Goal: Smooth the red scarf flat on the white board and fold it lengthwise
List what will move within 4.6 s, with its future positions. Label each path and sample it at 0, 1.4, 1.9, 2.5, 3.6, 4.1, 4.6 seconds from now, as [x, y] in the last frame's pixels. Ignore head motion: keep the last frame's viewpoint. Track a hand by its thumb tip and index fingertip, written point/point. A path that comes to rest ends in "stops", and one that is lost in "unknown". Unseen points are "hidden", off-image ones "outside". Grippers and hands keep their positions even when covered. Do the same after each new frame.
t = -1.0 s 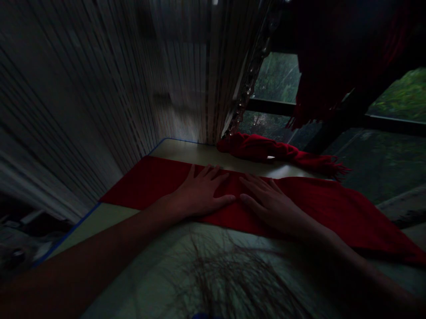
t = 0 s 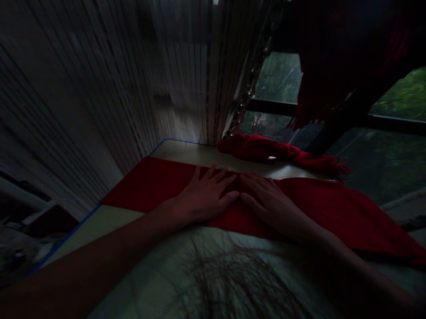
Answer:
left hand: [240, 193]/[237, 176] [232, 189]/[228, 171] [241, 197]/[240, 175] [243, 199]/[239, 176] [243, 200]/[237, 176] [255, 208]/[241, 174] [251, 200]/[240, 173]

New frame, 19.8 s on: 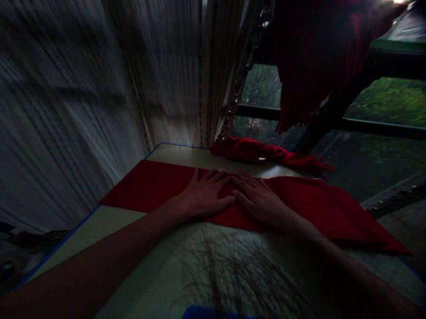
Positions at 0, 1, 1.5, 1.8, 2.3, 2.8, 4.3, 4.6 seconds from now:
flat red scarf: [243, 204] [237, 203] [233, 204] [233, 202] [241, 204] stops
left hand: [237, 198]/[232, 176] [213, 181]/[210, 169] [225, 194]/[224, 178] [223, 194]/[221, 178] [229, 200]/[224, 179] stops
right hand: [233, 192]/[231, 178] [232, 193]/[233, 178] [229, 201]/[224, 183] [231, 202]/[227, 183] [236, 202]/[235, 183] [234, 202]/[235, 182] stops

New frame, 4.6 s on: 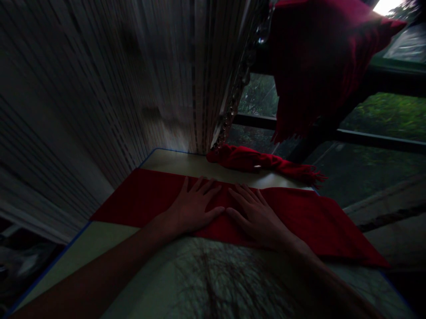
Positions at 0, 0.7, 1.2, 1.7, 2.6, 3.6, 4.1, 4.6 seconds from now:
right hand: [228, 210]/[228, 190] [228, 210]/[228, 190] [228, 210]/[228, 190] [233, 210]/[231, 188] [231, 208]/[231, 189] [234, 200]/[238, 185] [232, 203]/[233, 187] [230, 202]/[231, 186]

